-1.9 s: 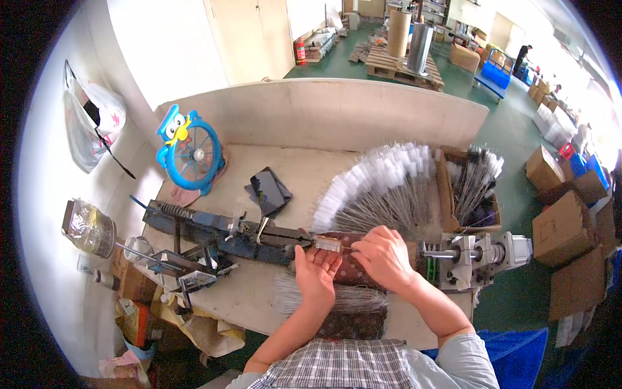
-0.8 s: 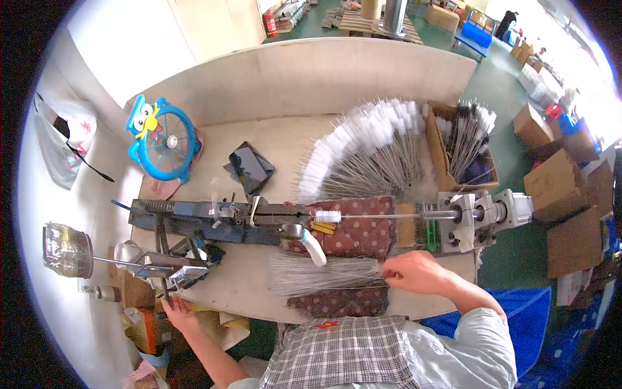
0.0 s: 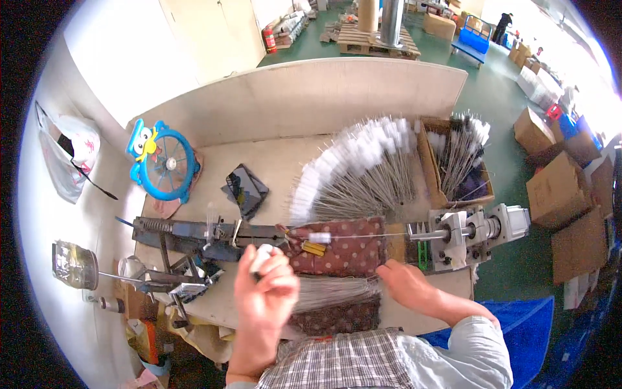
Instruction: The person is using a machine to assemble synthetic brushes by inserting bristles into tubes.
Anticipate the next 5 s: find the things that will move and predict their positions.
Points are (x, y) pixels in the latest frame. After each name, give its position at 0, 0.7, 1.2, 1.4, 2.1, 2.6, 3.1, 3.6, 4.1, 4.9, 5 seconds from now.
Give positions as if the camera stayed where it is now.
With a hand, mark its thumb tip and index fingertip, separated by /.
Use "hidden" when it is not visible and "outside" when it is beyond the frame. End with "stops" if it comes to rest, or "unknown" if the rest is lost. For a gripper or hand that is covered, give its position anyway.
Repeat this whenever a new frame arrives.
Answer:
small yellow bristle comb: (314, 248) (314, 248) hidden hidden hidden hidden (313, 263) (331, 233) (327, 240) (311, 245) hidden
white-wrapped clamp lever: (261, 260) (279, 271) (279, 271) (279, 271) (297, 269) (289, 266) (280, 268) (280, 268) hidden hidden hidden
wire stem that forms a white brush: (340, 277) (366, 213) (367, 235) (353, 239) (350, 236) (341, 238) stops
tuft of white bristles: hidden hidden hidden hidden hidden hidden (213, 279) (298, 259) (301, 237) (298, 240) (296, 240)
left hand: (247, 246)/(261, 253) (367, 239)/(368, 235) (351, 251)/(349, 239) (324, 277)/(327, 279) (301, 260)/(301, 264) (299, 269)/(291, 268) (208, 283)/(215, 283) (295, 265)/(302, 265) (300, 244)/(305, 244) (277, 244)/(296, 236) (277, 245)/(293, 240)
right hand: (392, 284)/(385, 276) (415, 218)/(408, 208) (343, 243)/(343, 238) (299, 246)/(302, 241) (296, 241)/(298, 238) (315, 263)/(308, 253) (322, 264)/(314, 257) (340, 234)/(340, 224) (339, 240)/(337, 230) (302, 251)/(302, 232) (299, 249)/(298, 230)

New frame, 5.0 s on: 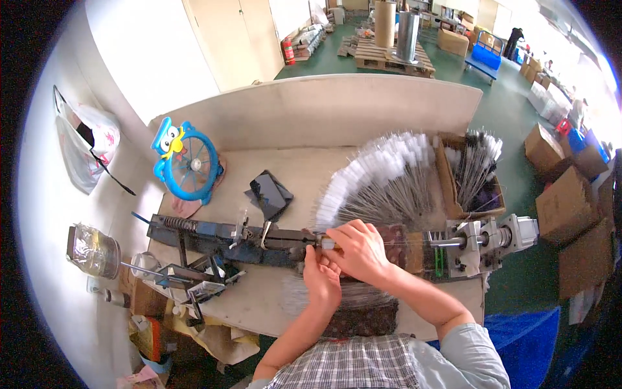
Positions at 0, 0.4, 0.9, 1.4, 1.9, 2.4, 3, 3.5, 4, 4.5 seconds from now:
small yellow bristle comb: hidden hidden hidden hidden (330, 237) hidden hidden (336, 249) stops
tuft of white bristles: (328, 243) (331, 241) (332, 243) (329, 243) (333, 243) (331, 243) (329, 241) (341, 245) (350, 241) (350, 241)
left hand: (307, 248)/(323, 244) (325, 247)/(326, 244) (323, 248)/(328, 248) (331, 246)/(331, 248) (331, 247)/(331, 244) (329, 247)/(329, 243) (328, 247)/(329, 245) (302, 251)/(331, 245) (237, 289)/(245, 286) (197, 309)/(207, 305)
right hand: (330, 251)/(331, 234) (339, 252)/(335, 241) (342, 253)/(337, 239) (345, 252)/(341, 239) (348, 252)/(344, 240) (344, 254)/(341, 240) (342, 252)/(337, 239) (367, 257)/(365, 251) (370, 284)/(372, 281) (393, 279)/(391, 277)

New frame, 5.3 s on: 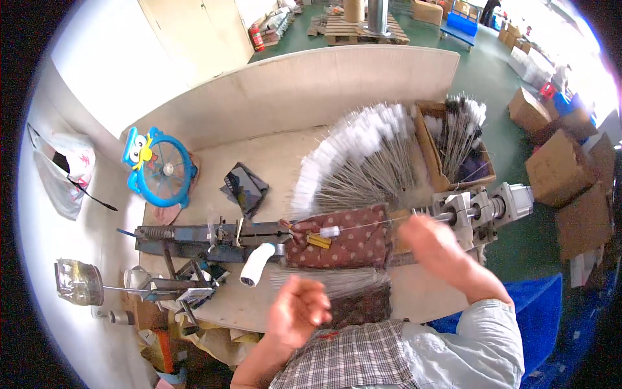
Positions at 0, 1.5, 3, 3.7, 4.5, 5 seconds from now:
small yellow bristle comb: (319, 241) hidden (334, 256) (349, 240) (318, 231) hidden
white-wrapped clamp lever: (256, 265) (313, 262) (304, 262) stops
tuft of white bristles: hidden hidden (220, 279) (326, 230) (302, 234) (304, 233)
left hand: (289, 276)/(317, 287) (303, 253)/(311, 266) (223, 280)/(227, 280) (323, 235)/(326, 234) (288, 233)/(311, 227) (305, 237)/(306, 235)
right hand: (416, 242)/(410, 236) (302, 234)/(301, 231) (348, 255)/(335, 247) (362, 236)/(358, 227) (316, 240)/(316, 226) (321, 241)/(317, 231)

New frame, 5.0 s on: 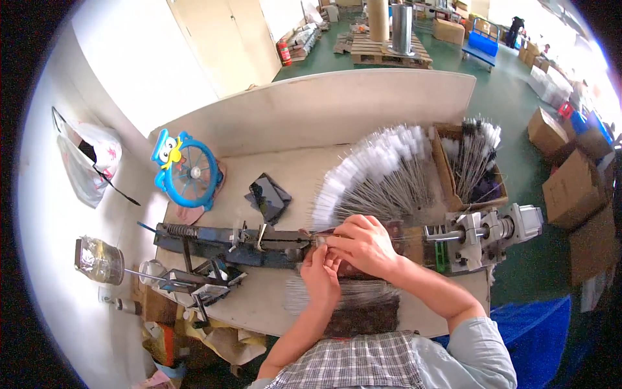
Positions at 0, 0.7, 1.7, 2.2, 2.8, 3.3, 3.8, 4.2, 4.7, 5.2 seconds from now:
white-wrapped clamp lever: (319, 267) (319, 267) (319, 267) (319, 267) (319, 267) (319, 267) (319, 267) (282, 265) stops
wire stem that forms a white brush: hidden hidden hidden hidden hidden hidden (360, 278) (356, 281) (403, 196) (361, 235)
tuft of white bristles: (322, 240) (316, 244) (315, 243) (321, 246) (340, 241) (340, 241) (340, 241) (340, 241) (340, 241) hidden
left hand: (322, 246)/(323, 245) (327, 248)/(326, 244) (329, 246)/(327, 240) (297, 251)/(324, 241) (279, 278)/(288, 272) (183, 312)/(192, 310) (294, 276)/(300, 270) (273, 250)/(290, 255) (392, 258)/(389, 251) (359, 219)/(359, 210)
right hand: (337, 250)/(334, 241) (343, 251)/(337, 238) (338, 250)/(334, 237) (358, 251)/(353, 246) (373, 289)/(372, 285) (381, 284)/(382, 279) (391, 274)/(395, 270) (401, 279)/(394, 274) (438, 216)/(435, 207) (397, 241)/(397, 235)

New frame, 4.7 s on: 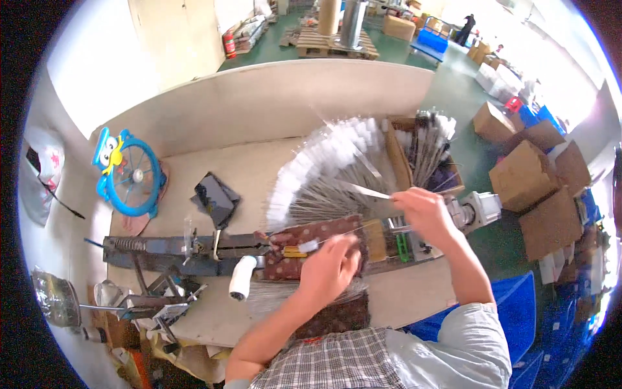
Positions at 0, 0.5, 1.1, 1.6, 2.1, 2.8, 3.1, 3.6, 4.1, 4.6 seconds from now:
small yellow bristle comb: (294, 252) (294, 252) (294, 252) (294, 252) (299, 261) (308, 242) (323, 244) (280, 239) (296, 241) hidden
white-wrapped clamp lever: (242, 277) (242, 277) (253, 279) (284, 274) (276, 275) stops
wire stem that forms a white brush: (360, 190) (324, 233) (329, 239) stops
tuft of white bristles: hidden hidden hidden hidden hidden hidden (315, 246) (281, 245) (284, 240) (278, 242)
left hand: (357, 255)/(353, 248) (315, 216)/(314, 207) (232, 269)/(270, 272) (287, 266)/(289, 266) (217, 287)/(221, 286) (275, 279)/(282, 280) (316, 247)/(320, 245) (279, 249)/(285, 250) (268, 247)/(285, 240) (278, 248)/(281, 244)
right hand: (402, 208)/(398, 199) (361, 237)/(360, 231) (274, 247)/(279, 245) (319, 267)/(311, 261) (306, 267)/(303, 261) (325, 245)/(316, 235) (336, 242)/(331, 232) (293, 241)/(292, 234) (295, 251)/(294, 234) (296, 255)/(287, 243)

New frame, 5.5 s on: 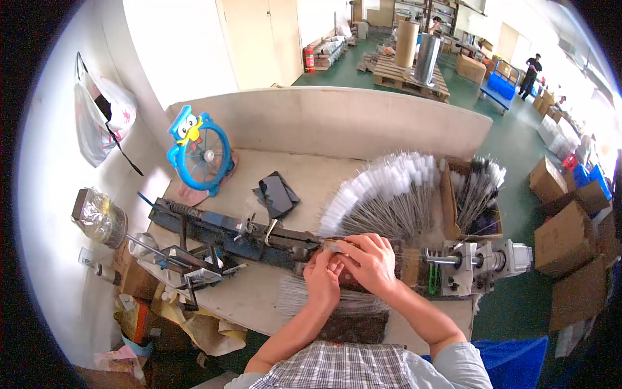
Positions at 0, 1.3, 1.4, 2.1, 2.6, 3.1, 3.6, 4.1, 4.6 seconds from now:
white-wrapped clamp lever: (320, 272) (320, 272) (320, 272) (320, 272) (320, 272) (320, 272) (339, 278) (269, 257) hidden
thin metal wire: hidden hidden hidden hidden hidden hidden (355, 295) (408, 218) hidden
tuft of white bristles: (330, 246) (333, 247) (332, 247) (347, 247) (353, 249) (353, 249) (353, 249) (353, 249) hidden
left hand: (327, 250)/(330, 249) (331, 251)/(331, 249) (332, 251)/(332, 249) (302, 250)/(330, 246) (238, 282)/(243, 279) (185, 296)/(196, 294) (338, 265)/(342, 270) (365, 292)/(370, 300) (381, 228)/(384, 221)
right hand: (345, 258)/(343, 243) (345, 259)/(343, 246) (345, 258)/(344, 246) (361, 262)/(360, 254) (375, 293)/(376, 291) (387, 295)/(388, 290) (391, 295)/(388, 289) (455, 243)/(449, 234) (411, 254)/(413, 250)

